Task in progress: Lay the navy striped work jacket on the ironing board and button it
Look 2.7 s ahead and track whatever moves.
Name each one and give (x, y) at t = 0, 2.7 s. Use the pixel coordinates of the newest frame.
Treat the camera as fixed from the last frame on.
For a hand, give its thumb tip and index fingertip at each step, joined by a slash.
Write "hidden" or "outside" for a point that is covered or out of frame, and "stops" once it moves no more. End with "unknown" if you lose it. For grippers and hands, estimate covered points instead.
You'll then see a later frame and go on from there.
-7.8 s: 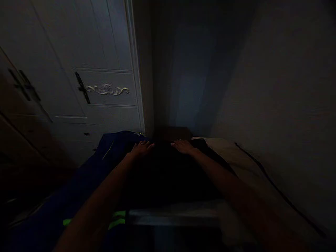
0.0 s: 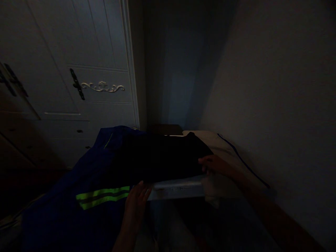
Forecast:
black garment: (163, 158) (218, 160)
left hand: (139, 186)/(139, 183) (188, 129)/(190, 132)
right hand: (197, 159)/(200, 166) (243, 174)/(237, 175)

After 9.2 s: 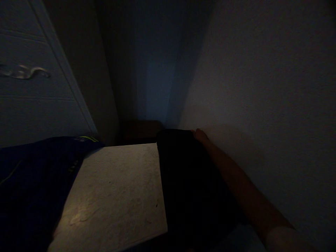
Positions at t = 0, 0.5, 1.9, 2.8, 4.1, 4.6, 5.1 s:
black garment: (195, 188) (197, 190) (197, 186) (207, 184) stops
navy work jacket with neon stripes: (32, 190) (32, 190) (32, 190) outside hidden outside (86, 173)
right hand: (190, 130)/(193, 132) (194, 145)/(194, 137) (192, 155)/(192, 147) (44, 187)/(56, 178) unknown

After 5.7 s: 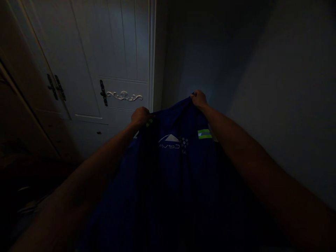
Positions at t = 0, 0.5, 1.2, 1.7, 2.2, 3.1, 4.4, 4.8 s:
navy work jacket with neon stripes: (171, 178) (170, 182) (170, 194) (168, 202) (167, 212) (173, 208) (182, 194) (187, 198)
left hand: (154, 116)/(149, 119) (158, 139)/(156, 143) (146, 241)/(145, 232) outside outside/(136, 248) outside unknown
right hand: (191, 96)/(194, 96) (176, 151)/(174, 145) (205, 229)/(192, 211) (204, 224)/(199, 219) (209, 212)/(207, 203) outside/(199, 247) (244, 127)/(239, 125) (210, 153)/(202, 149)

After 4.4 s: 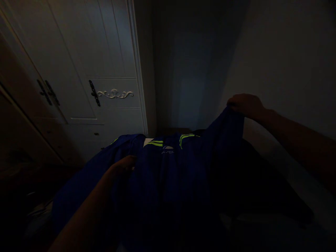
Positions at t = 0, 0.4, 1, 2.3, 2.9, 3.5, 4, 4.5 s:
navy work jacket with neon stripes: (173, 178) (176, 181) (179, 183) (178, 183) (180, 182) (181, 183) (179, 186) (176, 185)
right hand: (231, 108)/(227, 108) (200, 138)/(193, 136) (178, 148)/(178, 149) (180, 152)/(182, 151) (178, 148)/(171, 146) (184, 146)/(185, 144) (184, 150)/(184, 149) (173, 153)/(164, 146)

